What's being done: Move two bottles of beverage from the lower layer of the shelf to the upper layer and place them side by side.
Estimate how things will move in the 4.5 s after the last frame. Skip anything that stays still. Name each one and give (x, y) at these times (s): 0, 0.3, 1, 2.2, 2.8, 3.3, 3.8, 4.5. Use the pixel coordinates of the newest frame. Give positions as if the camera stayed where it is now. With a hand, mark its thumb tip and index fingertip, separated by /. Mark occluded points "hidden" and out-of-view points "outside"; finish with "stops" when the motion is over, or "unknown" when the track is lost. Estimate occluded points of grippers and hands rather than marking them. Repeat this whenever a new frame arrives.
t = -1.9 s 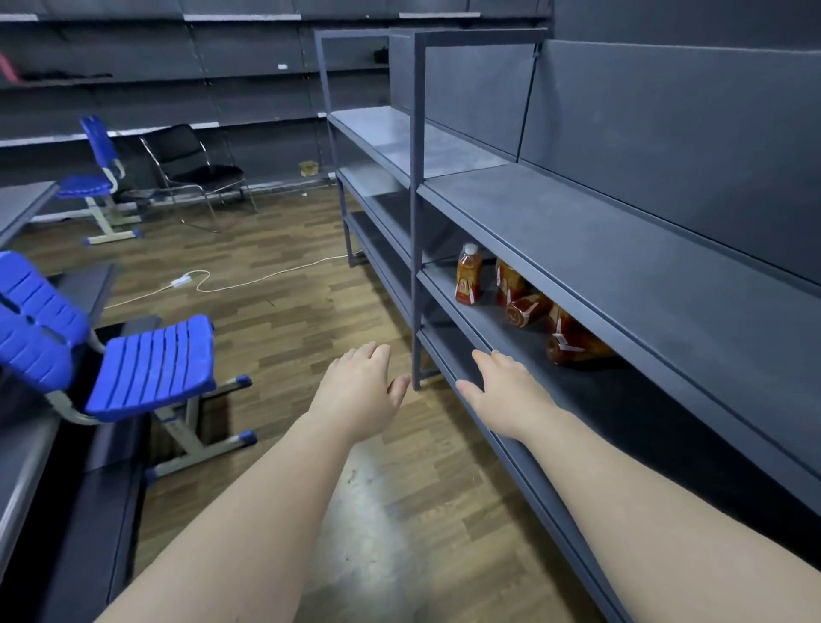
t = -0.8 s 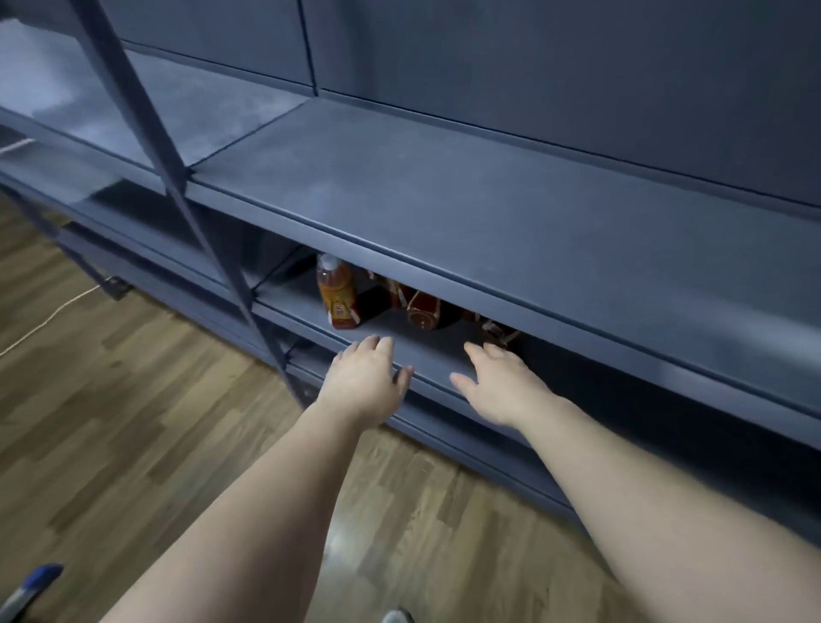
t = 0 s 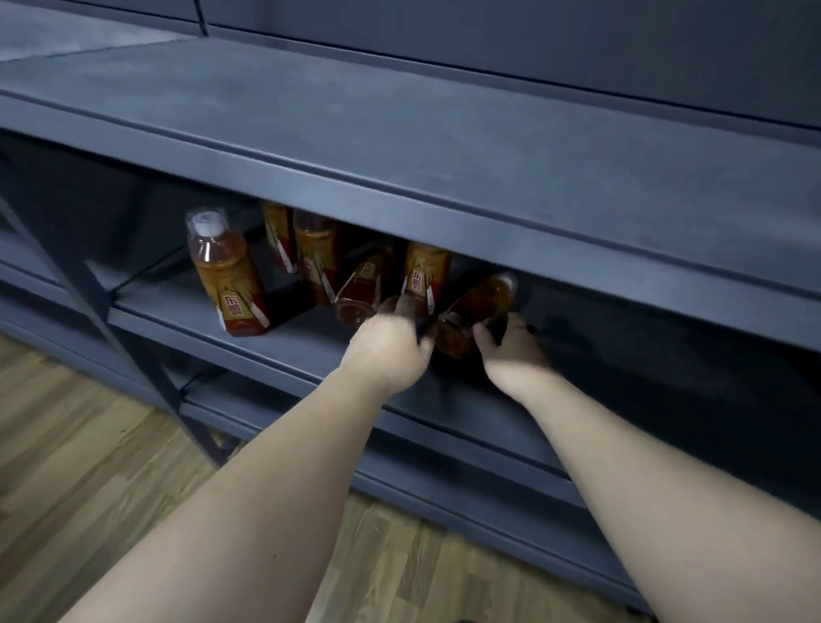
amber drink bottle with white cap: (425, 276) (425, 276) (429, 259) (421, 278) stops
amber drink bottle with white cap: (473, 312) (470, 318) (468, 316) (478, 325) (484, 277) (499, 296) stops
left hand: (431, 327)/(410, 306) (438, 300)/(415, 282) (445, 282)/(415, 257) (433, 297)/(398, 265) (433, 296)/(394, 264) (432, 298)/(397, 267) (432, 297)/(393, 264) (443, 298)/(397, 270)
right hand: (477, 320)/(504, 318) (475, 287)/(508, 293) (462, 290)/(500, 294) (446, 322)/(470, 309) (455, 301)/(507, 270) (477, 321)/(508, 293) (471, 307)/(522, 285) (471, 303)/(517, 289)

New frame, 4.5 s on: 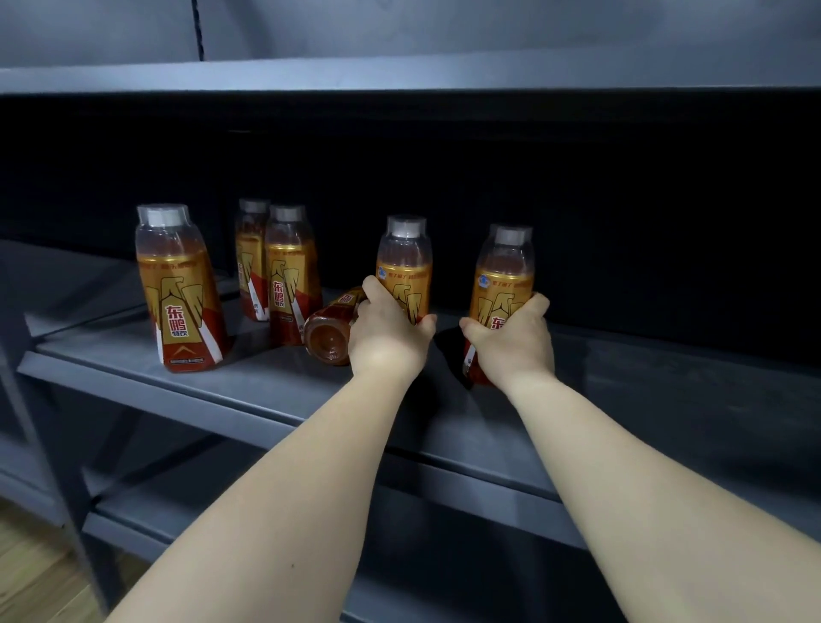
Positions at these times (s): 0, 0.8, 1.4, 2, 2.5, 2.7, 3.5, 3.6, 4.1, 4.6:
amber drink bottle with white cap: (403, 285) (356, 294) (317, 267) hidden hidden hidden hidden hidden hidden hidden
amber drink bottle with white cap: (500, 304) (449, 304) (485, 316) hidden hidden hidden hidden hidden hidden hidden
left hand: (432, 311)/(377, 283) (393, 318)/(335, 295) (379, 333)/(279, 256) unknown
right hand: (465, 313)/(516, 298) (399, 324)/(466, 310) (407, 355)/(522, 299) unknown

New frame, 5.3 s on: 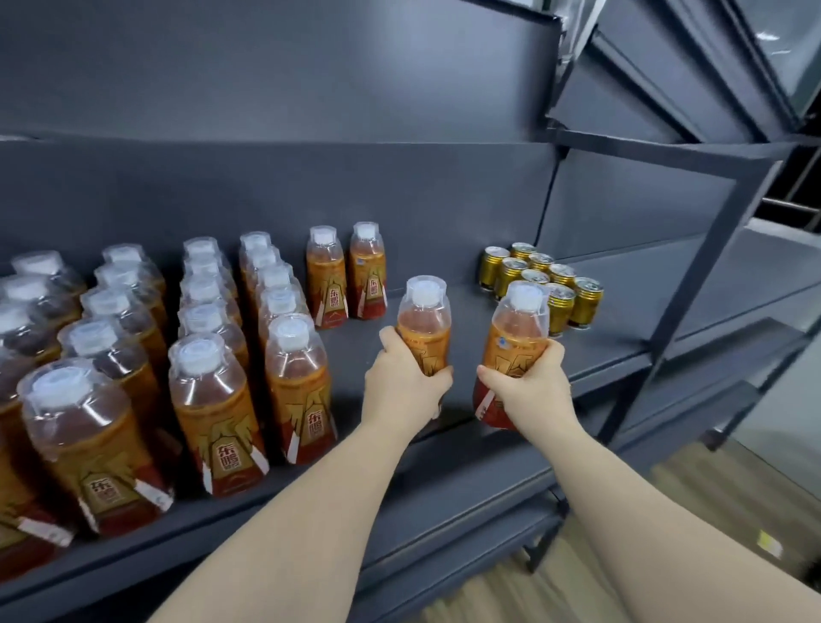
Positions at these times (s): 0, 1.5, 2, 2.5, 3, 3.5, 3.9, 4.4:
amber drink bottle with white cap: (423, 343) (343, 295) (339, 296) stops
amber drink bottle with white cap: (513, 355) (389, 289) (386, 289) stops
left hand: (450, 362)/(400, 332) (364, 303)/(315, 293) (361, 314)/(314, 303) (355, 312)/(310, 300) (356, 315)/(310, 300) (373, 314)/(326, 306) (405, 337)/(370, 320) (432, 424)/(390, 393)
right hand: (479, 362)/(528, 340) (370, 306)/(392, 279) (372, 311)/(391, 284) (363, 313)/(384, 283) (361, 313)/(382, 284) (400, 318)/(414, 291) (412, 335)/(407, 316) (436, 400)/(431, 369)

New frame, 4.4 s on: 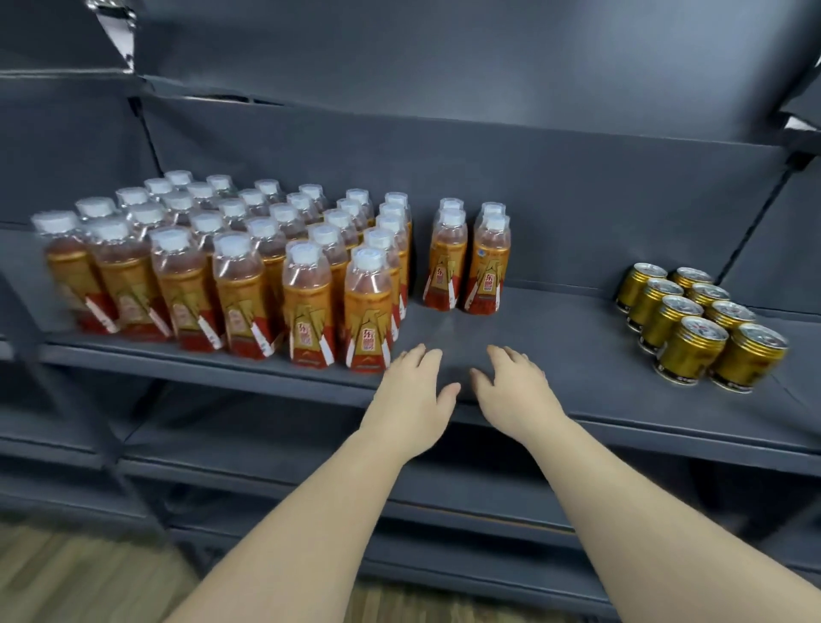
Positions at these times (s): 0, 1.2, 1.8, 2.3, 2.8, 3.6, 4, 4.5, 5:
left hand: (454, 379)/(434, 342) outside outside outside outside outside outside outside outside
right hand: (475, 367)/(490, 344) (12, 505)/(45, 444) outside outside outside outside outside outside outside

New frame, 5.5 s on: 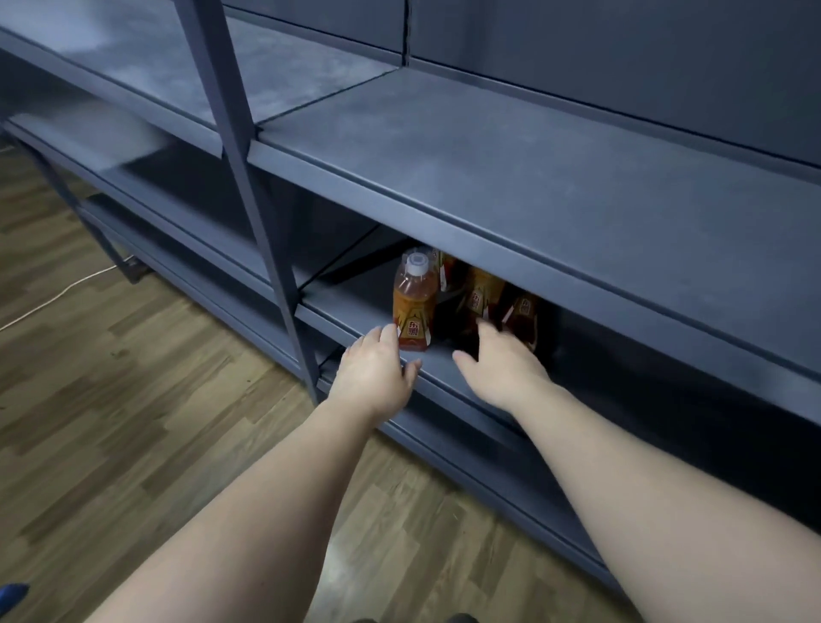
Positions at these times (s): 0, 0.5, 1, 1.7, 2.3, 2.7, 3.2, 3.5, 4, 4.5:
amber drink bottle with white cap: (414, 301) (418, 291) (416, 291) (413, 296) (394, 319) (359, 338) (376, 351) (539, 400) outside hidden
amber drink bottle with white cap: (481, 298) (488, 275) (487, 277) (474, 294) (452, 324) (446, 368) (492, 385) (683, 466) hidden hidden
left hand: (419, 356)/(397, 337) (440, 304)/(403, 292) (441, 307)/(401, 297) (436, 311)/(398, 301) (418, 337)/(385, 319) (391, 359)/(343, 337) (424, 381)/(358, 340) (599, 449)/(520, 380) unknown
right hand: (457, 349)/(479, 320) (461, 280)/(513, 261) (468, 278)/(506, 263) (451, 302)/(490, 283) (419, 336)/(464, 314) (411, 384)/(460, 346) (450, 410)/(525, 350) (639, 485)/(750, 429) unknown

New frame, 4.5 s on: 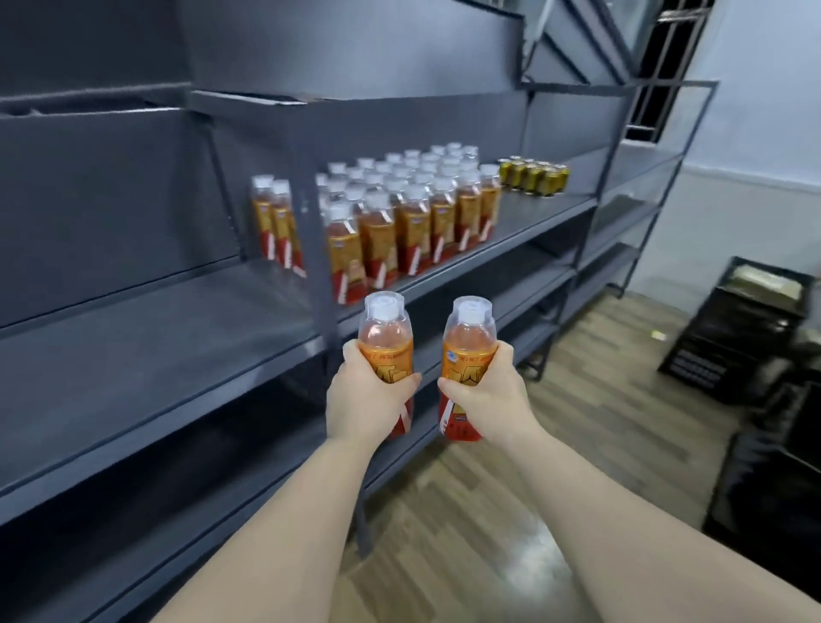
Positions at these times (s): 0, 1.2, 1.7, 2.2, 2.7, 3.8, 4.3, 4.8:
amber drink bottle with white cap: (386, 361) (551, 229) (572, 200) (524, 179) (482, 182) (465, 185) stops
amber drink bottle with white cap: (467, 369) (600, 242) (613, 214) (559, 184) (507, 180) (484, 180) stops
left hand: (420, 369)/(374, 352) (571, 235)/(543, 225) (589, 205)/(563, 197) (538, 182)/(512, 179) (493, 182)/(468, 181) (476, 189)/(452, 185) (476, 192)/(454, 187) (487, 194)/(458, 187)
right hand: (440, 376)/(478, 349) (583, 241)/(609, 230) (599, 215)/(619, 206) (548, 186)/(563, 176) (500, 184)/(507, 171) (480, 189)/(480, 172) (480, 189)/(479, 175) (492, 194)/(488, 185)

